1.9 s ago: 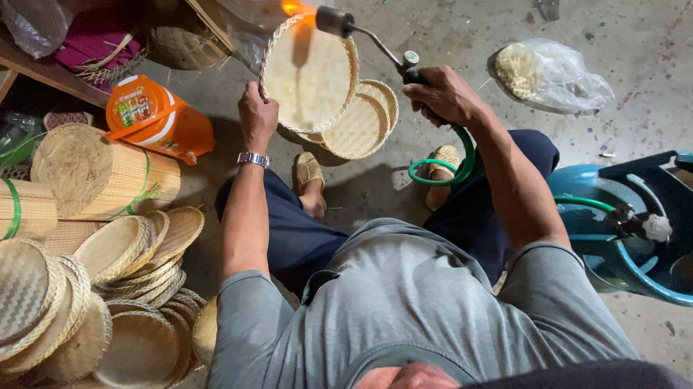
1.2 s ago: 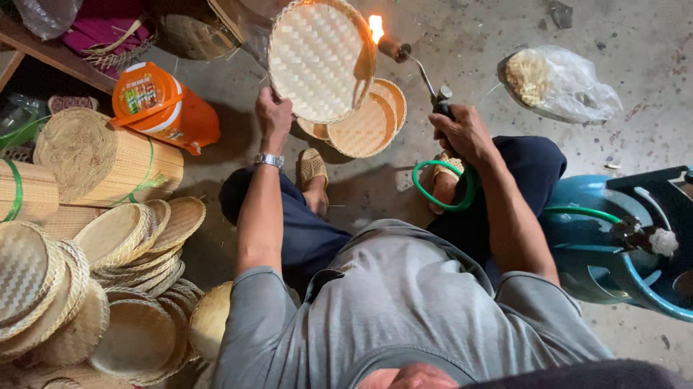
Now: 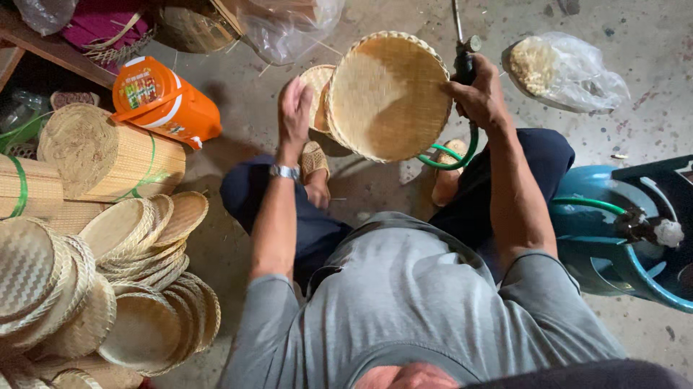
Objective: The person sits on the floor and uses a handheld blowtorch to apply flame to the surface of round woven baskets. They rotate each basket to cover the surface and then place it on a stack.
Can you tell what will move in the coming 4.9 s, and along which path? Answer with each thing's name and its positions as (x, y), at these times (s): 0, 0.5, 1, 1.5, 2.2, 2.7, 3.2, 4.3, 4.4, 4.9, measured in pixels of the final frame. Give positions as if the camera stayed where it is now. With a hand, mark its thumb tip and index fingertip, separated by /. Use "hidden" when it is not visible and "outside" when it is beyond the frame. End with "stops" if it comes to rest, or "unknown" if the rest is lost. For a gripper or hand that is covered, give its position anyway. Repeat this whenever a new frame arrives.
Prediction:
gas blowtorch with green hose: (461, 41) (452, 36) (409, 87) (412, 71) (416, 59) (418, 90) (432, 62) (424, 55) (446, 50) (462, 66)
round woven bamboo basket: (389, 96) (372, 91) (278, 40) (285, 42) (305, 46) (319, 43) (314, 51) (328, 61) (326, 65) (307, 80)
left hand: (310, 84)/(298, 70) (321, 89)/(315, 97) (270, 73)/(267, 68) (272, 79)/(269, 74) (281, 82)/(272, 75) (277, 67)/(279, 57) (265, 58)/(263, 46) (286, 68)/(272, 35) (289, 69)/(285, 46) (312, 89)/(312, 82)
right hand: (444, 84)/(459, 75) (442, 62)/(450, 73) (420, 112)/(429, 124) (421, 95)/(429, 111) (426, 81)/(433, 102) (432, 116)/(442, 130) (442, 84)/(446, 107) (433, 79)/(436, 101) (453, 76)/(453, 97) (468, 87)/(468, 106)

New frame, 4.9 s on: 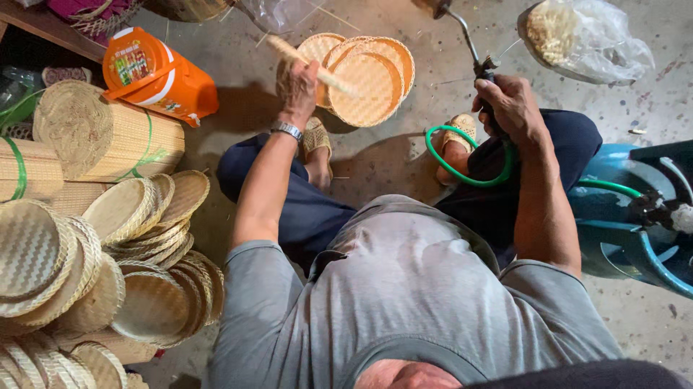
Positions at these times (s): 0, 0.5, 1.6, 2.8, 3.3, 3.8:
gas blowtorch with green hose: (475, 58) (406, 78) (432, 75) (436, 49) (424, 44) (402, 70)
round woven bamboo basket: (311, 66) (333, 59) (280, 31) (316, 38) (328, 40) (327, 32)
left hand: (317, 75)/(316, 68) (301, 48)/(303, 48) (230, 49)/(236, 34) (256, 32)/(262, 31) (284, 34)/(287, 32) (285, 30)/(285, 20)
right hand: (480, 82)/(479, 101) (420, 102)/(427, 116) (445, 98)/(450, 116) (445, 70)/(450, 96) (433, 68)/(438, 93) (418, 96)/(426, 111)

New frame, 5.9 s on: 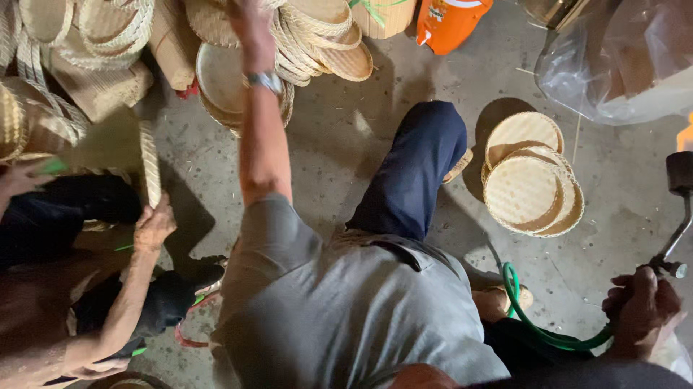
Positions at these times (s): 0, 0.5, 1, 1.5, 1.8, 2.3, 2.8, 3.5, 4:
gas blowtorch with green hose: (674, 240) outside outside outside outside outside outside outside outside
round woven bamboo basket: (522, 192) (522, 192) (522, 192) (550, 172) (552, 195) (652, 173) (653, 156) (666, 162) (665, 180)
right hand: (647, 273)/(626, 283) (664, 234)/(646, 243) outside outside outside outside (683, 388)/outside outside outside

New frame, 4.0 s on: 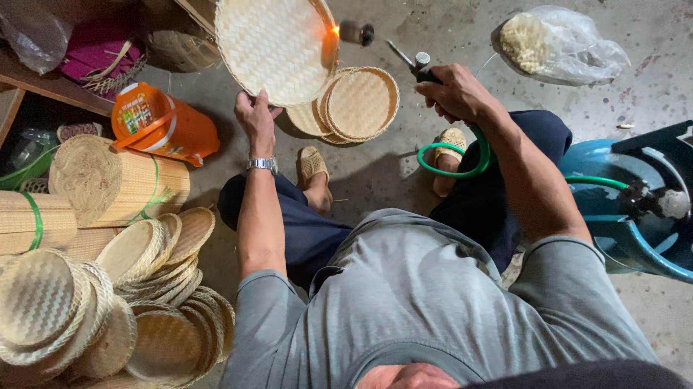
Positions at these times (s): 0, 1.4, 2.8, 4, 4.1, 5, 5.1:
gas blowtorch with green hose: (409, 62) (384, 54) (410, 45) (393, 76) (372, 95) (401, 86) (398, 89)
round woven bamboo basket: (277, 42) (318, 71) (345, 56) (340, 79) (338, 74) (279, 65) (280, 64)
left hand: (263, 88)/(261, 86) (285, 100)/(279, 104) (349, 123)/(346, 114) (296, 92)/(293, 81) (295, 94)/(291, 84) (260, 100)/(249, 93) (261, 101)/(249, 94)
right hand: (419, 85)/(429, 99) (404, 77)/(411, 88) (390, 76)/(401, 77) (408, 98)/(414, 111) (393, 113)/(403, 125) (414, 115)/(423, 124) (415, 111)/(424, 122)

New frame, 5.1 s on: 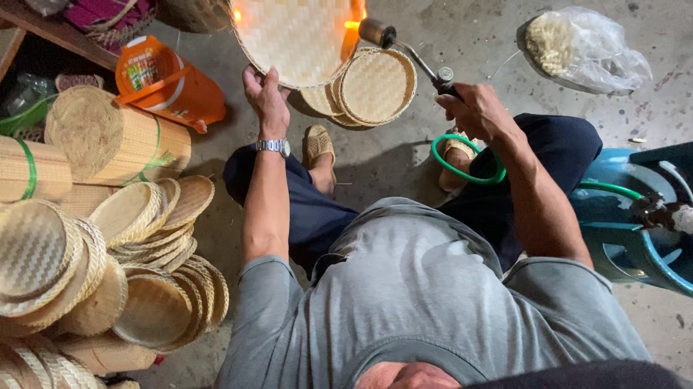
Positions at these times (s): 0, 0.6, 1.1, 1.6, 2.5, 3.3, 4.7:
gas blowtorch with green hose: (427, 68) (447, 31) (422, 26) (410, 22) (495, 8) (517, 6) (513, 23)
round woven bamboo basket: (296, 29) (319, 33) (340, 30) (326, 41) (353, 28) (413, 33) (416, 47)
left hand: (273, 66)/(261, 56) (283, 66)/(273, 50) (299, 61)/(295, 48) (283, 63)/(275, 44) (295, 61)/(292, 49) (331, 41)/(320, 36) (329, 40)/(324, 37)
right hand: (441, 96)/(449, 108) (457, 58)/(464, 80) (434, 64)/(438, 75) (432, 52)/(440, 70) (476, 45)/(482, 56) (485, 10)/outside (485, 27)/(503, 3)

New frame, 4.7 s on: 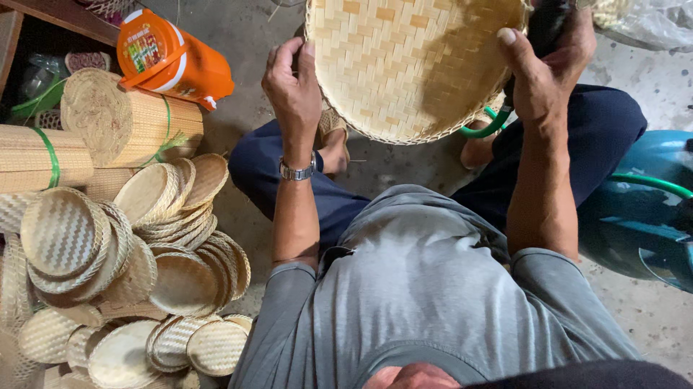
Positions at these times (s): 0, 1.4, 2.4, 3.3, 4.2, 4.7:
gas blowtorch with green hose: (547, 24) (505, 83) (493, 54) (437, 79) (466, 56) (414, 70)
round woven bamboo basket: (415, 54) (405, 61) (393, 64) (334, 44) (300, 29) (302, 22)
left hand: (307, 45)/(303, 40) (419, 112)/(385, 75) (444, 115)/(437, 95) (313, 59)/(314, 44) (244, 71)/(253, 50) (258, 49)/(262, 28)
right hand: (506, 30)/outside (516, 33)/(510, 48) (473, 39)/(471, 51) (460, 108)/(468, 118) (474, 83)/(479, 104) (434, 103)/(448, 115)

